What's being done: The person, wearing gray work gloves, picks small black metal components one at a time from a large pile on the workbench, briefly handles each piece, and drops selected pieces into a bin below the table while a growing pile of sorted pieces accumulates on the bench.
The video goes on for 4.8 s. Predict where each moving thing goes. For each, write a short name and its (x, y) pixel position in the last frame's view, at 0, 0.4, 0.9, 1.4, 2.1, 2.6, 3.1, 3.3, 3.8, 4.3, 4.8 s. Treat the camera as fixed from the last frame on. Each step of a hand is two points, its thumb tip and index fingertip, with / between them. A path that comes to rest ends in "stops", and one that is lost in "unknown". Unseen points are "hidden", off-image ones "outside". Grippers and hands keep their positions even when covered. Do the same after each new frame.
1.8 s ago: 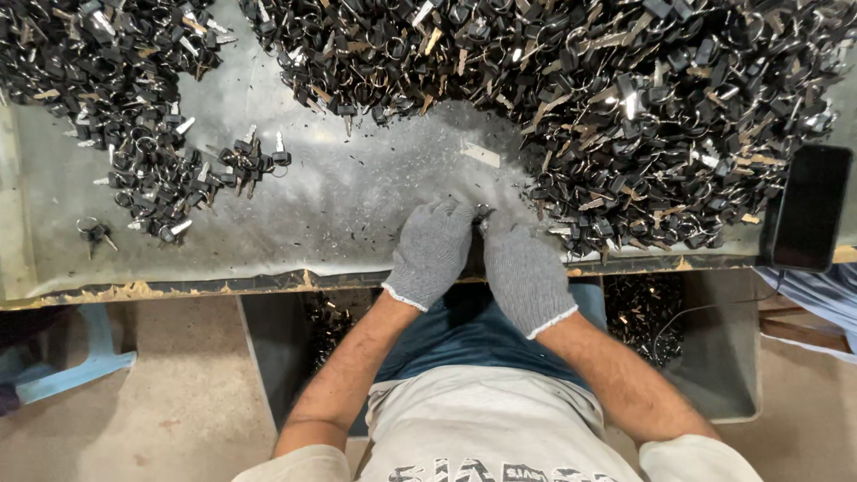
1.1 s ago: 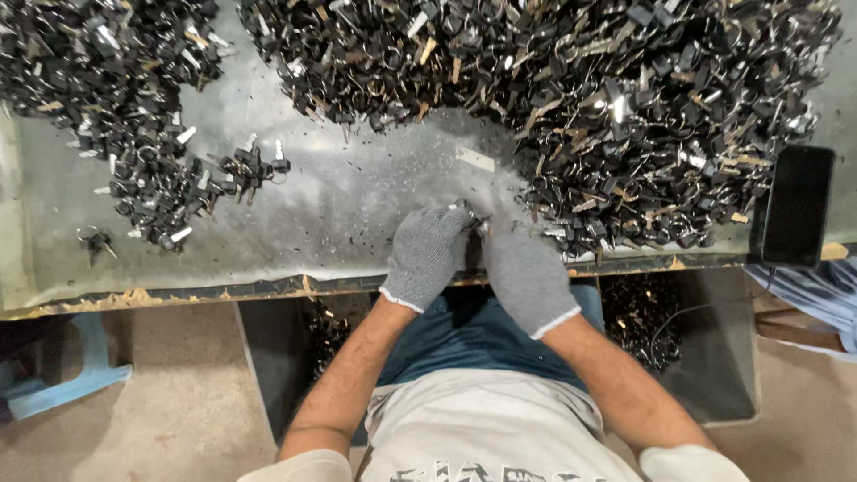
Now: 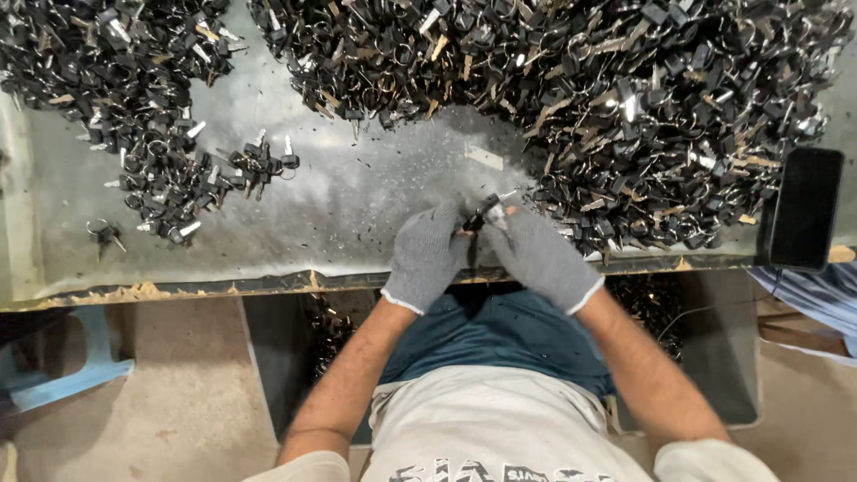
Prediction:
black-headed keys on a ring, brass blade: (482, 212) (474, 217) (475, 216) (358, 208) (283, 207) stops
black-headed keys on a ring: hidden hidden hidden hidden hidden (481, 175) (483, 226) (491, 211) (479, 216) stops
small metal trimming blade: (495, 216) (492, 239) (485, 230) (487, 227) (487, 224) (487, 226) (487, 256) (503, 222) (484, 228) hidden hidden
left hand: (463, 237)/(462, 217) (467, 236)/(462, 216) (462, 239)/(473, 214) (473, 174)/(463, 152) (496, 82)/(461, 61) (477, 180)/(481, 151) (481, 230)/(487, 212) (472, 227)/(478, 209) (465, 239)/(468, 216) stops
right hand: (483, 234)/(483, 219) (495, 251)/(509, 224) (475, 245)/(483, 241) (498, 246)/(504, 209) (483, 241)/(498, 208) (490, 250)/(499, 199) (490, 267)/(479, 217) (501, 238)/(517, 225) (490, 252)/(504, 238) (502, 242)/(510, 215) (486, 253)/(499, 243)

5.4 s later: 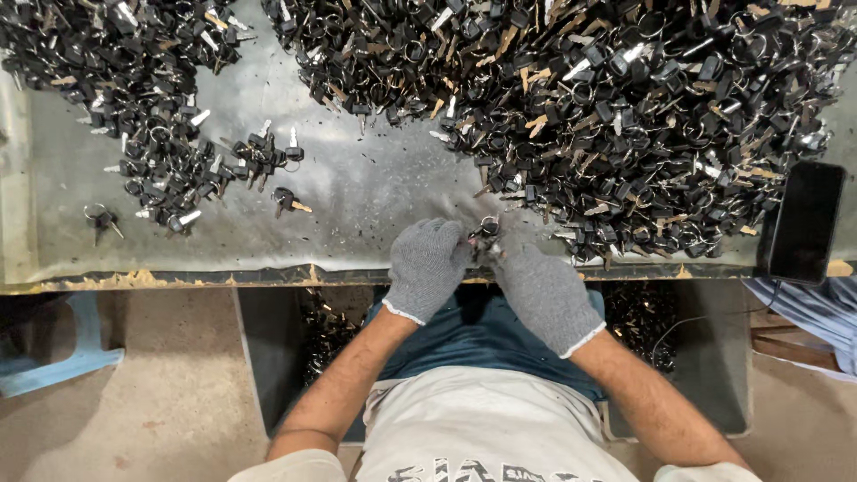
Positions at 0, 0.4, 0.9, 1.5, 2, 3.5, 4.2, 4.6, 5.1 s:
black-headed keys on a ring: (485, 230) (483, 231) (480, 217) (438, 211) (249, 202) stops
black-headed keys on a ring: hidden hidden hidden hidden (484, 215) (484, 209) (481, 214) (486, 215) (482, 233)
small metal trimming blade: (494, 249) (493, 246) (518, 234) (490, 236) (503, 236) hidden (481, 239) (476, 241) (503, 246)
left hand: (464, 248)/(461, 240) (467, 252)/(455, 255) (466, 229)/(468, 210) (434, 204)/(436, 205) (470, 229)/(474, 204) (460, 236)/(473, 217) (455, 238)/(462, 212) (458, 242)/(470, 225) (456, 245)/(458, 230)
right hand: (497, 266)/(510, 245) (488, 265)/(485, 247) (513, 250)/(534, 236) (487, 250)/(500, 204) (500, 259)/(509, 225) (495, 262)/(500, 260) (497, 255)/(498, 232) (481, 256)/(491, 246) (502, 260)/(516, 235)

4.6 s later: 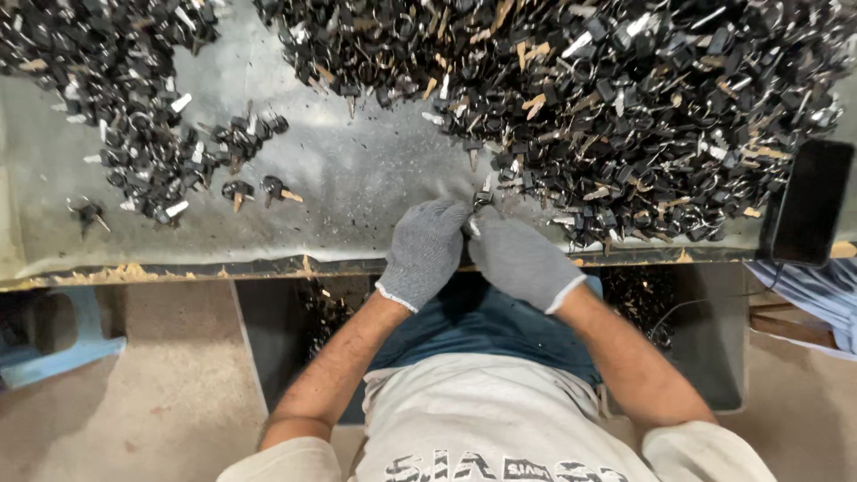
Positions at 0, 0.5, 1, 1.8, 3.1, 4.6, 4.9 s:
black-headed keys on a ring: (482, 199) (479, 218) (474, 204) (250, 146) stops
black-headed keys on a ring: hidden hidden hidden (513, 170) (483, 196) (475, 183) (478, 189)
small metal trimming blade: (473, 226) (500, 231) (495, 218) (481, 225) hidden (478, 207) (477, 215)
left hand: (454, 227)/(466, 210) (452, 231)/(454, 215) (451, 215)/(456, 200) (506, 167)/(514, 151) (461, 214)/(466, 181) (449, 216)/(458, 179) (457, 216)/(467, 191)
right hand: (478, 242)/(488, 231) (499, 245)/(514, 219) (490, 234)/(503, 216) (488, 243)/(494, 209) (495, 233)/(501, 218) (471, 219)/(480, 213) (490, 230)/(497, 220)

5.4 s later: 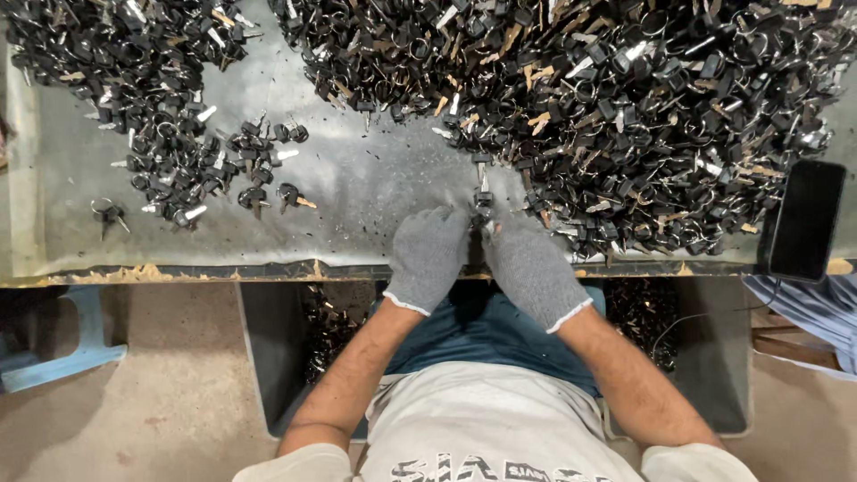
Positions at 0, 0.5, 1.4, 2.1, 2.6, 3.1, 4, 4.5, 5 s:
black-headed keys on a ring: (483, 199) (484, 218) (480, 214) (477, 202) (473, 197) (481, 217) (307, 165) (294, 168) (294, 168)
left hand: (463, 235)/(462, 214) (466, 233)/(478, 216) (462, 231)/(462, 212) (463, 232)/(466, 212) (463, 233)/(474, 204) (465, 234)/(462, 219) (467, 177)/(455, 171) (463, 227)/(457, 212) (464, 228)/(463, 211)
right hand: (494, 241)/(505, 213) (491, 244)/(495, 237) (493, 248)/(507, 222) (485, 240)/(496, 191) (493, 240)/(501, 233) (496, 247)/(505, 217) (495, 242)/(503, 194) (484, 245)/(496, 214) (490, 238)/(502, 219)

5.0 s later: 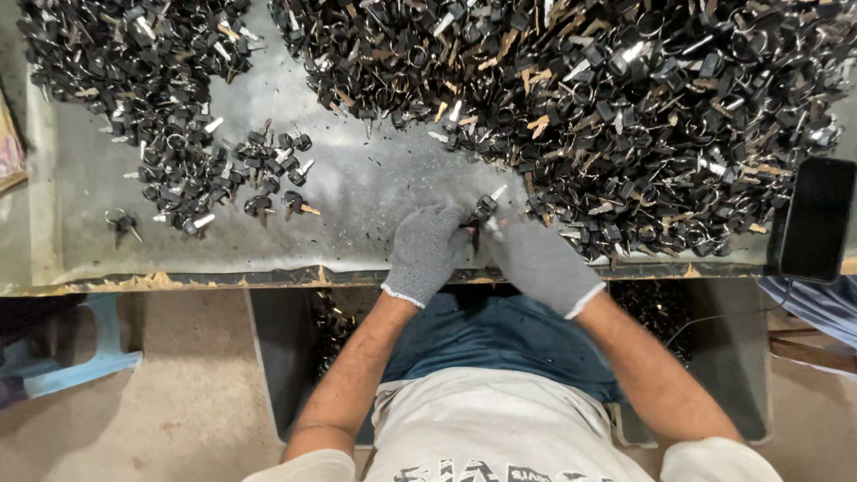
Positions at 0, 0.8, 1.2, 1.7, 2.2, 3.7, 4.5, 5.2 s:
black-headed keys on a ring: (483, 209) (481, 212) (477, 211) (483, 220) (482, 220) (482, 219) (475, 226) (349, 191)
left hand: (467, 232)/(465, 215) (461, 236)/(473, 217) (461, 235)/(461, 223) (461, 240)/(470, 218) (460, 246)/(471, 225) (460, 237)/(464, 212) (464, 247)/(461, 234) (426, 207)/(418, 190)
right hand: (494, 242)/(505, 222) (496, 247)/(501, 238) (493, 246)/(500, 231) (499, 254)/(503, 245) (501, 250)/(507, 244) (491, 243)/(504, 225) (502, 258)/(503, 240) (492, 247)/(508, 220)

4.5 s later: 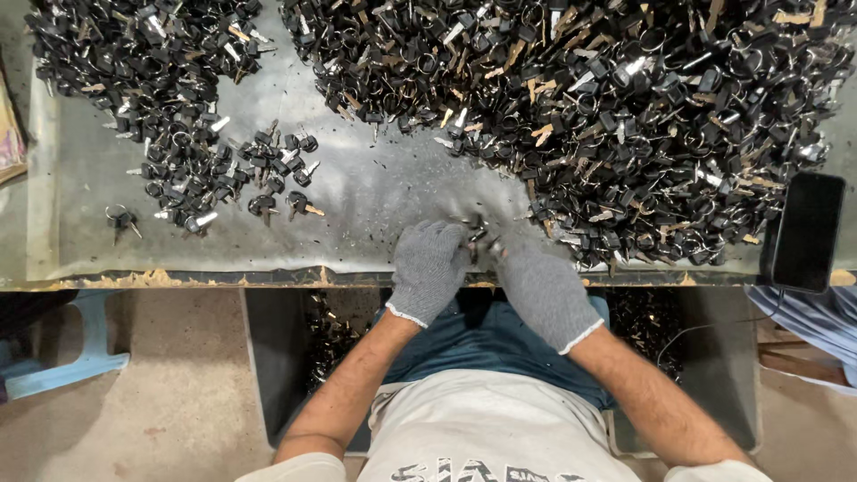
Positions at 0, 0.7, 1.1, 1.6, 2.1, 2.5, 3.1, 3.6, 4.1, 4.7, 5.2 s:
black-headed keys on a ring: (477, 232) (354, 194) (281, 205) stops
black-headed keys on a ring: (459, 145) (459, 145) (483, 211) (487, 226) (487, 218) (481, 236) (485, 234) (484, 227) (483, 224) (479, 214) (490, 215)
small metal trimming blade: (495, 248) (495, 241) (502, 244) (500, 245) (498, 247) (496, 248) (482, 273) (497, 237) (510, 232) (500, 233) hidden
left hand: (465, 252)/(462, 239) (429, 211)/(422, 195) (475, 210)/(464, 194) (468, 246)/(469, 228) (462, 249)/(473, 226) (465, 253)/(461, 242) (476, 236)/(496, 211) (471, 237)/(472, 219) (469, 245)/(470, 227) (469, 239)/(470, 227) (464, 244)/(471, 207)
right hand: (503, 264)/(503, 246) (493, 253)/(509, 227) (502, 256)/(512, 236) (500, 253)/(504, 236) (493, 258)/(499, 243) (500, 264)/(505, 230) (487, 290)/(493, 282) (492, 254)/(505, 230) (505, 252)/(525, 245) (497, 251)/(506, 238) (493, 256)/(504, 240)

